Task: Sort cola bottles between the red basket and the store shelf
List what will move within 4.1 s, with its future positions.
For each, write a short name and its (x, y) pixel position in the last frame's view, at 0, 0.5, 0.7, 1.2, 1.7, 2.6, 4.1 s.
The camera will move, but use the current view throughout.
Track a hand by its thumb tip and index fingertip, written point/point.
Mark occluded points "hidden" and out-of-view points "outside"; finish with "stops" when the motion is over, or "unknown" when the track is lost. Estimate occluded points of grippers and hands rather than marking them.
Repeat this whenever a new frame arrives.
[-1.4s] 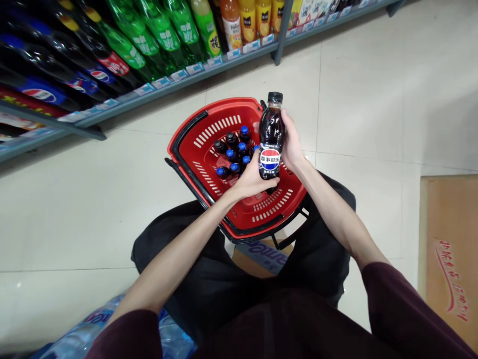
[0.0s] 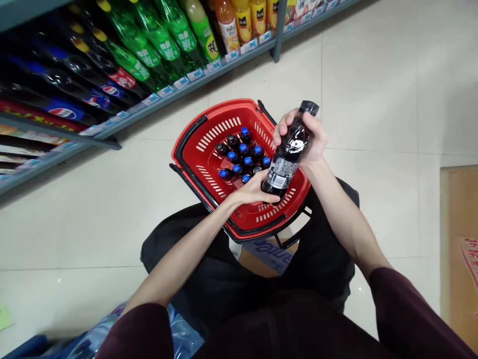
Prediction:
black-capped Pepsi bottle with black label: (289, 154) (292, 139) (288, 141) (288, 146) (287, 144) (281, 149) (281, 149)
left hand: (284, 202)/(285, 183) (282, 178)/(271, 155) (281, 181)/(271, 160) (283, 192)/(284, 177) (288, 189)/(283, 174) (285, 192)/(269, 167) (285, 193)/(270, 169)
right hand: (306, 105)/(287, 125) (320, 90)/(296, 106) (315, 91)/(293, 108) (309, 92)/(284, 113) (303, 89)/(282, 110) (275, 104)/(273, 121) (276, 106)/(274, 121)

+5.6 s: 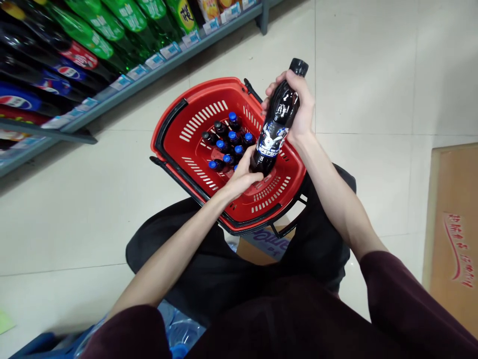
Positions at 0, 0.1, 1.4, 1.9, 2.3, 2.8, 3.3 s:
black-capped Pepsi bottle with black label: (277, 121) (275, 122) (275, 135) (275, 135) (286, 123) (272, 128) (274, 137)
right hand: (293, 52)/(276, 83) (289, 54)/(276, 84) (297, 60)/(276, 89) (295, 63)/(277, 90) (318, 55)/(293, 80) (287, 64)/(278, 84) (289, 68)/(278, 90)

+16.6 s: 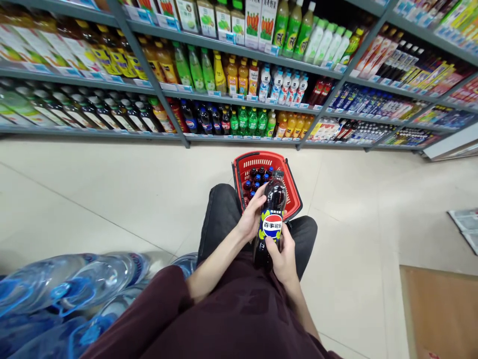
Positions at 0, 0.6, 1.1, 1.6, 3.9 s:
Pepsi bottle with lime label: (271, 220) (267, 225) (269, 225) (268, 224) (283, 226)
left hand: (268, 196)/(272, 183) (259, 200)/(276, 188) (267, 204)/(271, 181) (275, 208)/(271, 181) (261, 215)/(264, 206)
right hand: (264, 236)/(267, 224) (266, 238)/(262, 224) (269, 241)/(260, 233) (262, 240)/(259, 232) (291, 227)/(268, 236)

